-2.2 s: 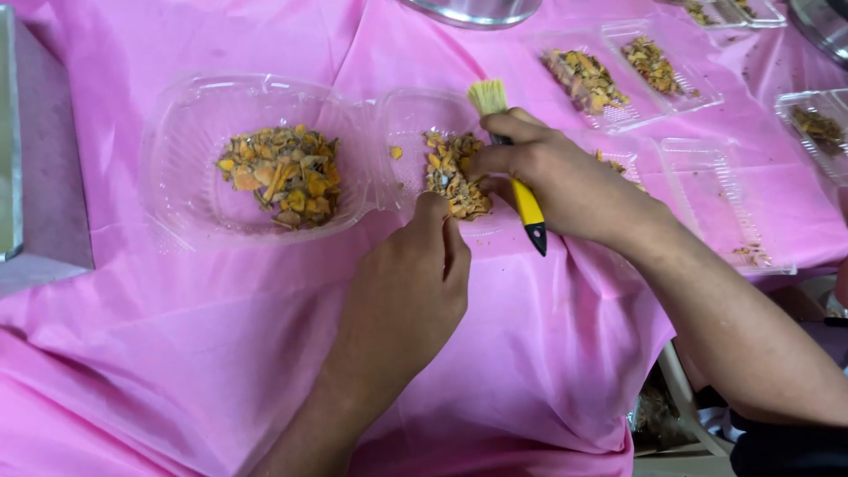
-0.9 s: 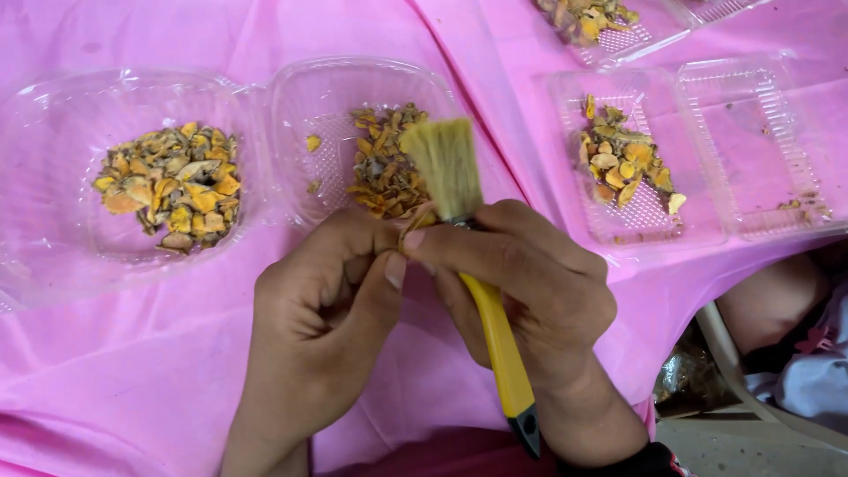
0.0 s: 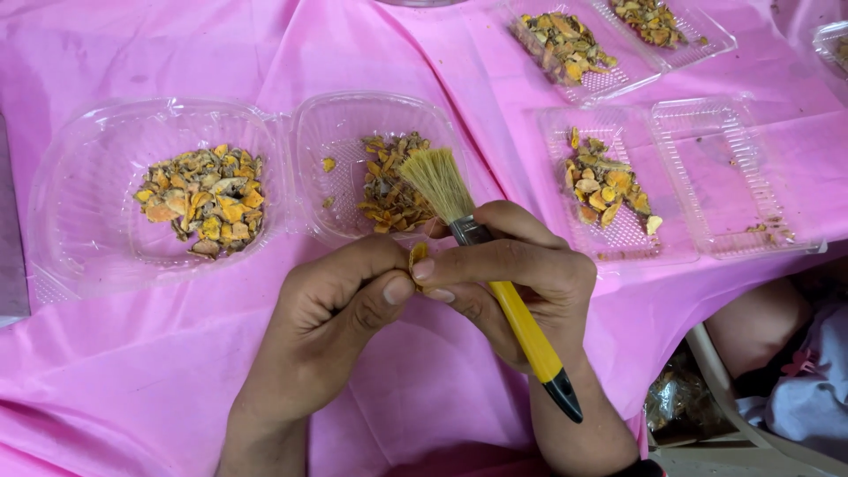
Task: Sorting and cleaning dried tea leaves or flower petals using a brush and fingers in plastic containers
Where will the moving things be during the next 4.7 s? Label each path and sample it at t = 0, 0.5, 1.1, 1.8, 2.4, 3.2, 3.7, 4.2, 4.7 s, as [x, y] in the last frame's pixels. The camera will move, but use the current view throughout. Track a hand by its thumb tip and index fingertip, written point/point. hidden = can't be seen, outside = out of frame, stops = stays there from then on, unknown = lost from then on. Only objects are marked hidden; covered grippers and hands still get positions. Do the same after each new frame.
yellow-handled paintbrush: [497, 281] [545, 295] [583, 296] [536, 239] [561, 251] [520, 273] [526, 310] [532, 323] [576, 296]
dried orange slice: [419, 257] [400, 242] [395, 244] hidden hidden hidden [442, 308] [418, 274] [397, 245]
left hand: [402, 283]/[429, 293] [392, 256]/[396, 279] [387, 260]/[395, 275] [420, 317]/[438, 295] [457, 464]/[453, 445] [443, 311]/[449, 317] [427, 325]/[432, 317] [399, 275]/[426, 291] [382, 260]/[383, 279]
right hand: [432, 289]/[433, 263] [518, 294]/[539, 230] [545, 270]/[529, 239] [491, 225]/[477, 209] [516, 230]/[493, 223] [465, 287]/[456, 271] [461, 314]/[457, 299] [477, 327]/[483, 275] [515, 261]/[525, 236]

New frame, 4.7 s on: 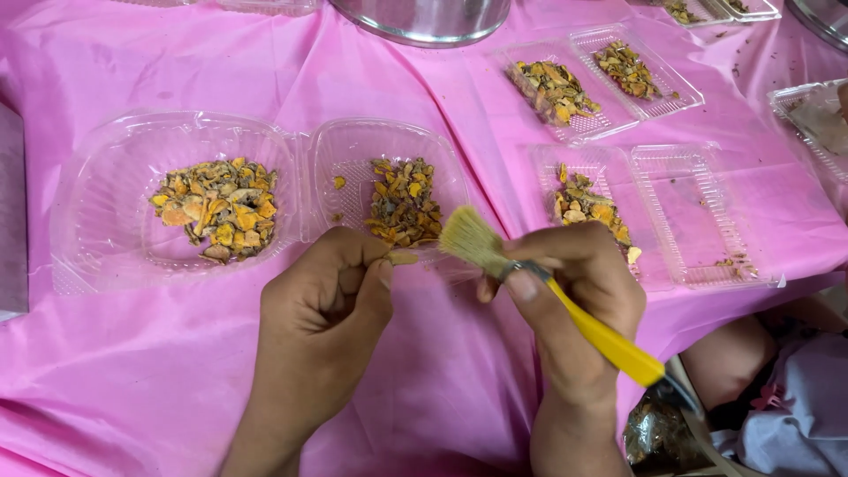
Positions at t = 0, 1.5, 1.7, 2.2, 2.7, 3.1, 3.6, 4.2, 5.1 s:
yellow-handled paintbrush: [567, 307] [442, 170] [432, 176] [448, 171] [467, 208] [534, 275] [496, 355] [494, 315] [500, 314]
dried orange slice: hidden hidden hidden hidden [383, 224] [379, 245] [383, 256] [419, 288] [406, 266]
left hand: [386, 271]/[387, 289] [351, 251]/[346, 267] [349, 257]/[348, 262] [346, 256]/[344, 235] [380, 241]/[390, 247] [369, 259]/[379, 262] [384, 266]/[395, 272] [412, 297]/[427, 308] [395, 281]/[400, 297]
right hand: [513, 273]/[521, 252] [407, 183]/[390, 173] [409, 194]/[385, 184] [407, 182]/[404, 197] [390, 225]/[385, 223] [471, 226]/[494, 174] [432, 323]/[428, 307] [431, 297]/[429, 274] [454, 288]/[438, 261]

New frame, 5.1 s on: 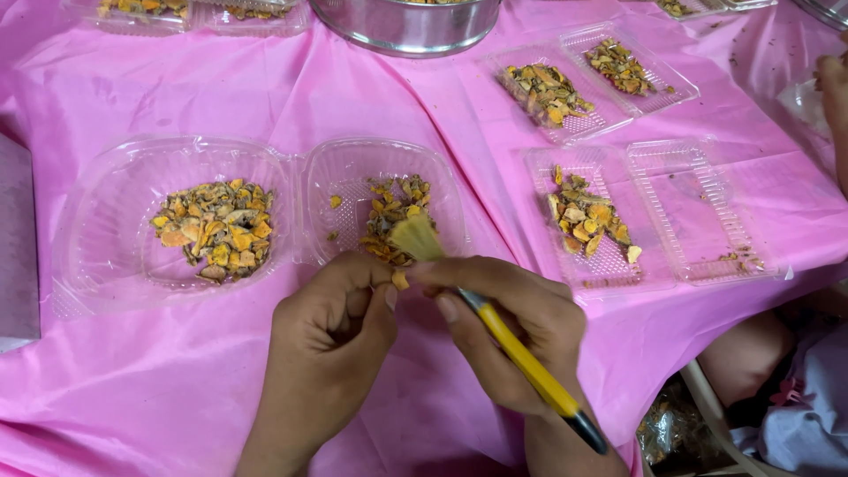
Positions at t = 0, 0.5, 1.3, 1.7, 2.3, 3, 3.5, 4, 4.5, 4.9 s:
yellow-handled paintbrush: [493, 323] [511, 354] [648, 234] [519, 207] [452, 192] [452, 306] [500, 312] [493, 306] [497, 355] [520, 356]
dried orange slice: [400, 278] [383, 268] hidden hidden hidden hidden hidden hidden hidden hidden
dried orange slice: hidden hidden hidden hidden hidden [369, 260] [418, 311] [416, 294] [381, 268] [390, 270]
left hand: [392, 293]/[397, 309] [380, 286]/[376, 307] [398, 303]/[385, 267] [381, 292]/[364, 271] [376, 293]/[365, 278] [353, 266]/[365, 279] [406, 324]/[409, 339] [408, 317]/[415, 307] [388, 307]/[392, 306] [389, 306]/[388, 299]
right hand: [446, 299]/[430, 273] [458, 324]/[474, 289] [580, 193]/[592, 202] [468, 205]/[446, 197] [417, 200]/[421, 205] [391, 269]/[395, 255] [432, 299]/[435, 289] [426, 289]/[429, 271] [428, 337]/[463, 299] [461, 320]/[460, 306]

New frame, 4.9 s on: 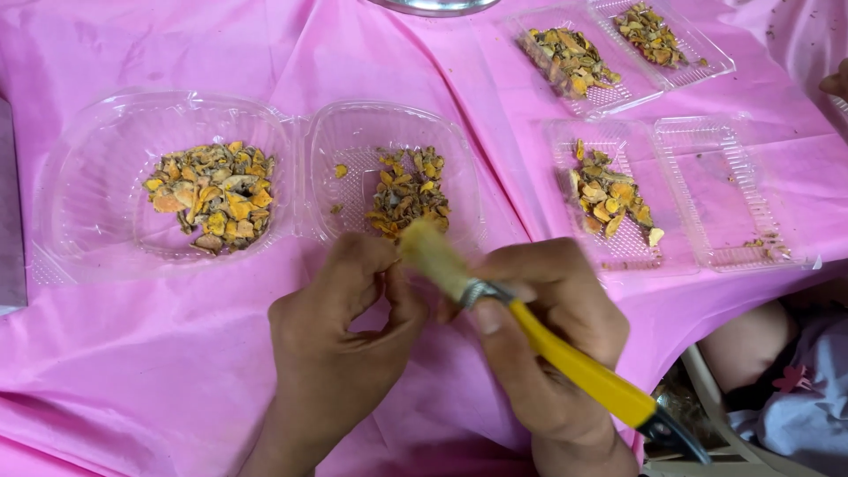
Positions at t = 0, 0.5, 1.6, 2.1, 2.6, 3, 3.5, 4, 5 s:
yellow-handled paintbrush: [547, 342] [610, 327] [515, 282] [549, 308] [542, 323] [569, 357] [614, 338] [509, 316] [462, 191]
dried orange slice: [400, 244] [420, 263] [439, 288] [471, 299] [445, 318] [432, 312] [417, 305] [434, 301] hidden
left hand: [398, 282]/[398, 275] [404, 292]/[406, 283] [421, 307]/[429, 307] [439, 316]/[449, 299] [426, 335]/[435, 336] [405, 318]/[405, 319] [400, 307]/[400, 320] [429, 308]/[421, 322] [362, 253]/[355, 261]
right hand: [482, 301]/[481, 286] [556, 280]/[562, 264] [450, 289]/[452, 259] [479, 305]/[481, 283] [456, 324]/[453, 310] [495, 346]/[483, 304] [560, 327]/[562, 274] [442, 319]/[446, 294] [435, 228]/[412, 217]

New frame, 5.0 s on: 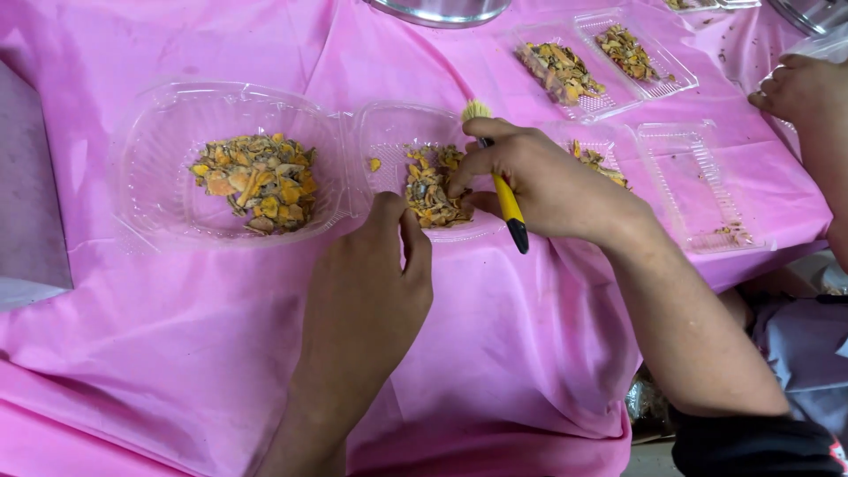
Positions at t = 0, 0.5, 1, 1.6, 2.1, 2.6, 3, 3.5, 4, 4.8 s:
yellow-handled paintbrush: [497, 176] [508, 164] [533, 175] [513, 188] [518, 175] [518, 190] [561, 301] [598, 284] [571, 311] [555, 304]
dried orange slice: hidden hidden [456, 192] [439, 197] [430, 197] [421, 197] [434, 203] [451, 211] stops
left hand: [412, 231]/[405, 238] [410, 232]/[406, 230] [440, 214]/[445, 199] [428, 219]/[435, 217] [413, 216]/[408, 221] [414, 214]/[413, 216] [419, 227]/[430, 217] [435, 224]/[440, 229] [439, 222]/[440, 225] [450, 238]/[453, 243]
right hand: [470, 210]/[451, 200] [467, 187]/[462, 183] [467, 189]/[470, 175] [455, 197]/[455, 191] [453, 169]/[457, 168] [489, 165]/[451, 157] [500, 264]/[508, 244] [556, 264]/[572, 234] [536, 285]/[510, 262] [521, 290]/[509, 259]

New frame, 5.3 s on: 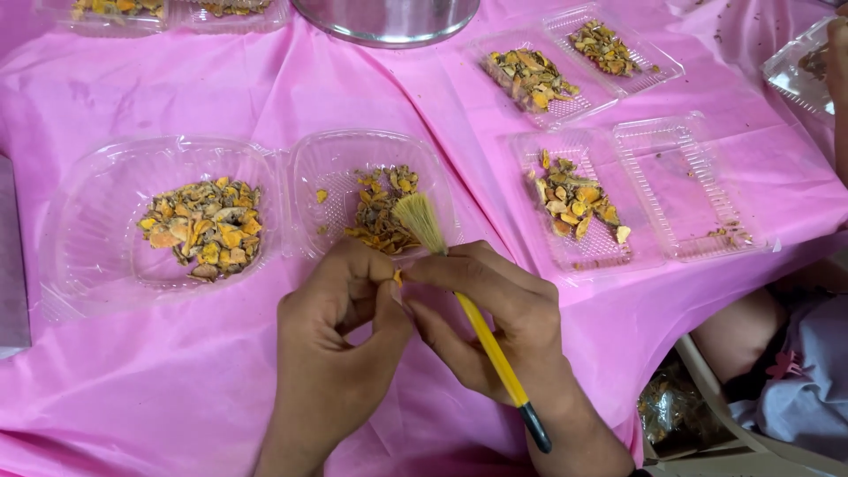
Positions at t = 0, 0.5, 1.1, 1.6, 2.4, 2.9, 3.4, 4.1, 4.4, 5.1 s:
yellow-handled paintbrush: [474, 315] [489, 296] [523, 330] [529, 365] [496, 367] [569, 276] [537, 193] [430, 174] [423, 221] [510, 356]
dried orange slice: [398, 277] [413, 274] [400, 274] [394, 264] [382, 262] hidden hidden hidden hidden hidden
small dried yellow-brown slice: hidden hidden hidden hidden hidden hidden hidden [376, 172] [325, 257] [345, 251]
left hand: [396, 293]/[396, 303] [405, 283]/[412, 296] [395, 290]/[389, 296] [393, 277]/[393, 283] [381, 276]/[381, 282] [396, 289]/[408, 262] [312, 270]/[326, 274] [329, 255]/[332, 261] [343, 249]/[346, 252] [344, 264]/[330, 295]
right hand: [409, 298]/[408, 272] [427, 280]/[427, 274] [475, 307]/[509, 259] [473, 338]/[458, 316] [438, 329]/[427, 323] [514, 252]/[503, 255] [506, 177]/[468, 170] [391, 178]/[394, 175] [373, 197]/[380, 196] [458, 314]/[451, 275]

